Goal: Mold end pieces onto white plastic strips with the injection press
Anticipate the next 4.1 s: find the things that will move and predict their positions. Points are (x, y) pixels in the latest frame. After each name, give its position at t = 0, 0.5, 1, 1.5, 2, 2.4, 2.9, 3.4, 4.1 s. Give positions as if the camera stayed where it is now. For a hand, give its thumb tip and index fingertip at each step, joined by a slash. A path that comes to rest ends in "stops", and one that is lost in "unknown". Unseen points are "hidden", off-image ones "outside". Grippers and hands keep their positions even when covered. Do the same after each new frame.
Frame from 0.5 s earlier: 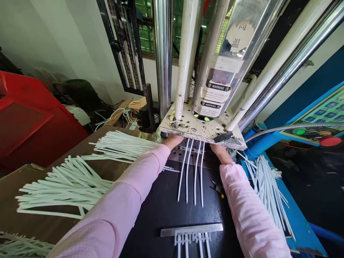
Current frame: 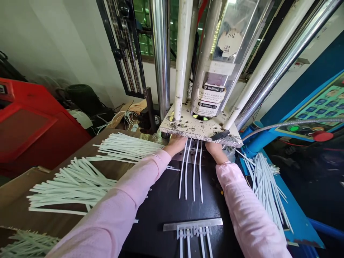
metal jig bar: (193, 224) (193, 224) (193, 224) (193, 224) (193, 224) (193, 226) (180, 233) (180, 237) (179, 212)
set of four white plastic strips: (195, 244) (195, 244) (195, 244) (195, 244) (195, 244) (195, 244) (193, 255) (177, 247) (191, 229)
plastic runner scrap: (192, 231) (192, 231) (192, 231) (192, 231) (192, 231) (192, 231) (218, 229) hidden hidden
left hand: (185, 140)/(188, 137) (187, 142)/(190, 140) (156, 230)/(153, 191) (127, 242)/(148, 210) (126, 236)/(146, 207) (169, 235)/(172, 221) (165, 234)/(168, 228) (159, 231)/(161, 223) (172, 256)/outside

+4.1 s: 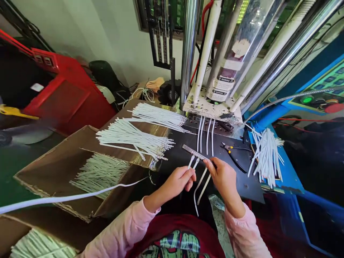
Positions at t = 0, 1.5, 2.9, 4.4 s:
metal jig bar: (197, 154) (190, 161) (193, 162) (194, 162)
white plastic strip: hidden hidden (226, 124) (192, 204)
white plastic strip: hidden hidden (151, 124) (170, 198)
right hand: (205, 160)/(208, 164) (198, 154)/(197, 150) (249, 130)/(251, 127) (203, 162)/(197, 161)

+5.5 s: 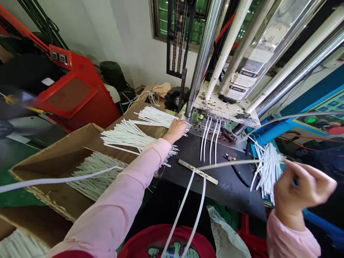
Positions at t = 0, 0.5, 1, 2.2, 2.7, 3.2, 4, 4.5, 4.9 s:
metal jig bar: (214, 118) (214, 118) (214, 118) hidden hidden (211, 133) (209, 172) stops
metal jig bar: (198, 171) (196, 171) (195, 170) (201, 173) (200, 175) (199, 166) (216, 131) hidden hidden
set of four white plastic strips: (210, 140) (210, 140) (210, 140) (210, 140) (210, 140) (216, 172) (209, 203) stops
white plastic strip: (199, 213) (199, 213) (199, 213) (199, 203) (201, 189) (198, 189) (211, 157) (210, 152) (210, 148)
white plastic strip: (180, 209) (180, 209) (180, 209) (183, 197) (187, 183) (183, 183) (204, 160) (203, 152) (203, 147)
white plastic strip: (236, 163) (241, 221) (220, 222) (216, 208) (213, 192) (213, 181) (212, 166) (213, 157) (213, 152)
white plastic strip: hidden hidden (182, 168) (179, 195) (183, 179) (170, 178) (199, 160) (200, 152) (200, 147)
plastic runner scrap: hidden hidden hidden hidden hidden (215, 136) (209, 176) stops
left hand: (185, 128)/(185, 130) (189, 119)/(190, 120) (176, 133)/(181, 132) (188, 165)/(192, 168) (188, 168)/(193, 166) (183, 163)/(189, 160) (207, 129)/(211, 121) unknown
right hand: (280, 170)/(285, 161) (217, 178)/(215, 176) (210, 178)/(207, 177) (216, 168)/(212, 161) unknown

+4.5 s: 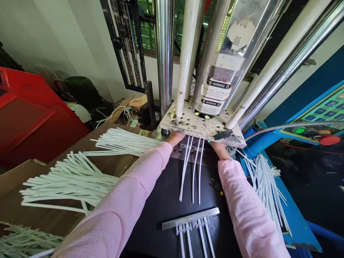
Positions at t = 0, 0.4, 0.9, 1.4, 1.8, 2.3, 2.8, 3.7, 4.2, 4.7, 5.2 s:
metal jig bar: (191, 219) (191, 219) (191, 219) (191, 219) (191, 219) (191, 219) (191, 219) (179, 229) (175, 223) (172, 228) (182, 196)
set of four white plastic strips: (196, 240) (196, 240) (196, 240) (196, 240) (196, 240) (196, 240) (196, 240) outside (166, 255) (176, 257) (178, 236)
white plastic strip: (192, 182) (192, 175) (192, 168) (193, 168) (191, 173) stops
white plastic strip: (180, 186) (182, 177) (183, 167) (183, 171) stops
white plastic strip: (196, 189) (197, 179) (198, 169) (197, 172) (195, 176) stops
white plastic strip: (177, 185) (179, 177) (181, 167) (181, 171) (179, 168) stops
plastic runner scrap: (191, 226) (191, 226) (191, 226) (191, 226) (191, 226) (191, 226) (191, 226) outside outside hidden hidden

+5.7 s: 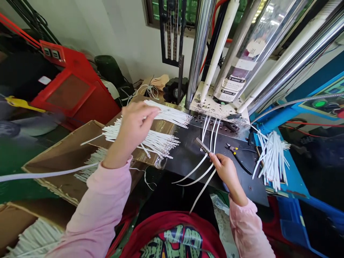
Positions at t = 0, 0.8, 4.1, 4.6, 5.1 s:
metal jig bar: (205, 148) (194, 154) hidden (190, 158) (193, 164)
left hand: (156, 115)/(160, 115) (197, 185)/(191, 200) unknown
right hand: (210, 154)/(211, 163) (197, 155)/(201, 161) unknown

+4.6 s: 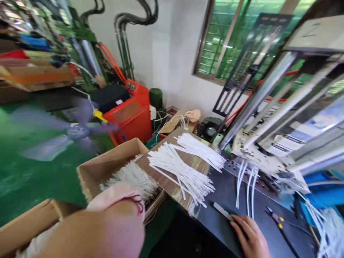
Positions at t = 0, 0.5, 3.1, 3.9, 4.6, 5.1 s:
metal jig bar: (227, 214) (230, 224) (230, 224) (230, 221) stops
white plastic strip: hidden hidden (292, 256) outside outside outside
right hand: (235, 228)/(230, 218) (228, 176)/(225, 177) (297, 209)/(294, 208) (245, 231)/(240, 230) (244, 230)/(238, 230) (245, 226)/(240, 228)

